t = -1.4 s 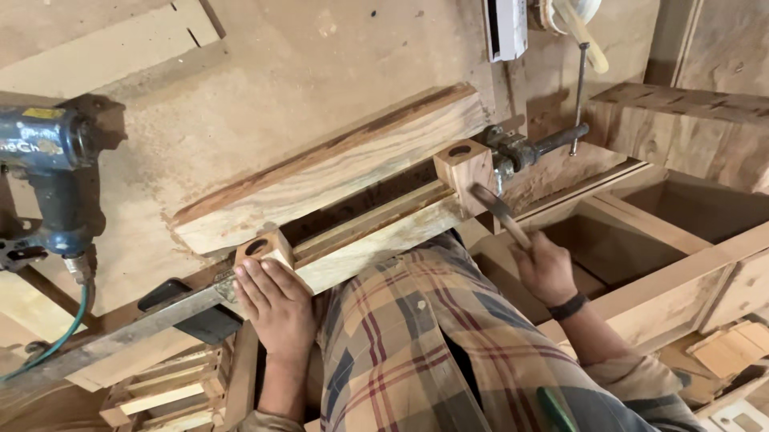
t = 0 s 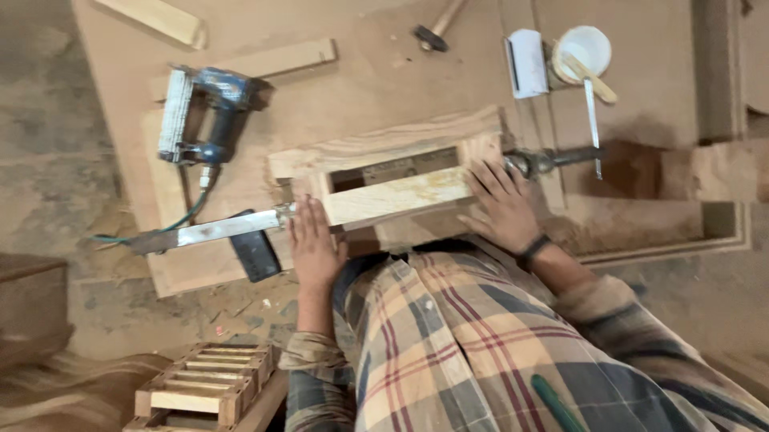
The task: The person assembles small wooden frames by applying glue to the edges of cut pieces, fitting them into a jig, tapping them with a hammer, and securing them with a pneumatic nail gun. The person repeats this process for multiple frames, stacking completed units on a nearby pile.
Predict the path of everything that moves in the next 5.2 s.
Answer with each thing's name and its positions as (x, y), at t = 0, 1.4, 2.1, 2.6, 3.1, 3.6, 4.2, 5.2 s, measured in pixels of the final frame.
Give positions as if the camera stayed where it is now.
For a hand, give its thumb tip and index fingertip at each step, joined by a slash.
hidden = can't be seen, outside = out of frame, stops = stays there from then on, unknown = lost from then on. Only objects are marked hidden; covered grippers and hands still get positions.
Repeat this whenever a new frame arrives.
blue pneumatic nail gun: (211, 110) (229, 138) (471, 246) (431, 257) (374, 222) (370, 223) (358, 211) (523, 204)
black smartphone: (254, 250) (254, 250) (270, 246) (263, 236) (253, 235) stops
left hand: (344, 237)/(313, 199) (263, 182)/(238, 159) (264, 271)/(250, 263) (262, 279)/(245, 259) (259, 271)/(234, 254) (335, 242)/(301, 190) (335, 241)/(306, 190) (337, 204)/(301, 184)
right hand: (463, 214)/(469, 174) (353, 278)/(364, 240) (467, 262)/(475, 266) (442, 271)/(445, 282) (390, 234)/(405, 251) (389, 236)/(406, 250) (373, 224)/(392, 237) (533, 199)/(526, 216)

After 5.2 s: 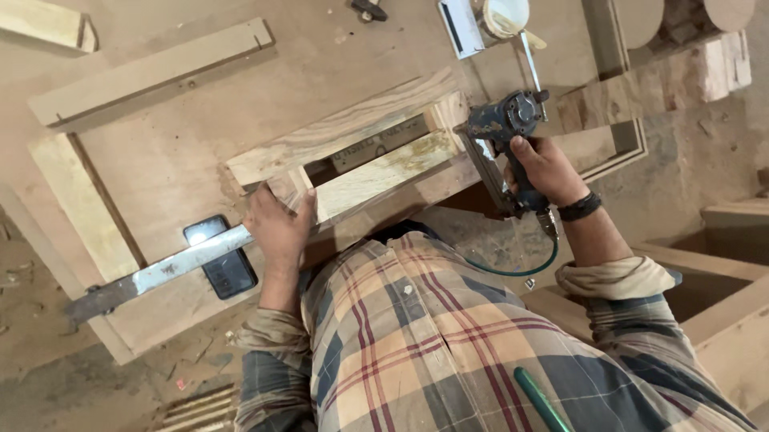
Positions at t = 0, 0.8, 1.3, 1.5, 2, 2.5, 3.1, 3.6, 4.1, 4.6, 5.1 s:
blue pneumatic nail gun: (507, 144) (510, 144) (512, 154) (515, 153) (338, 97) (154, 95) stops
black smartphone: (220, 257) (220, 257) (220, 257) (220, 257) (220, 257) (220, 257) (226, 254) (240, 245) stops
bar clamp's metal screw handle: (533, 74) (533, 74) (533, 74) (533, 74) (533, 74) (533, 74) (533, 74) (533, 74) (523, 63) (533, 102) (543, 79)
left hand: (312, 194)/(265, 181) (317, 190)/(267, 177) (317, 190)/(269, 178) (317, 190)/(268, 176) (323, 277)/(321, 255) (185, 292)/(166, 281) (225, 280)/(212, 271) (226, 279)/(218, 274) (435, 160)/(418, 111) (428, 161)/(411, 112) (424, 171)/(409, 121)
right hand: (515, 137)/(507, 157) (515, 139)/(510, 162) (522, 151)/(521, 182) (524, 151)/(519, 180) (389, 65)/(337, 93) (267, 203)/(263, 193) (420, 249)/(417, 243) (521, 150)/(527, 143) (497, 32)/(499, 36) (562, 109)/(537, 108) (554, 60)/(523, 75)

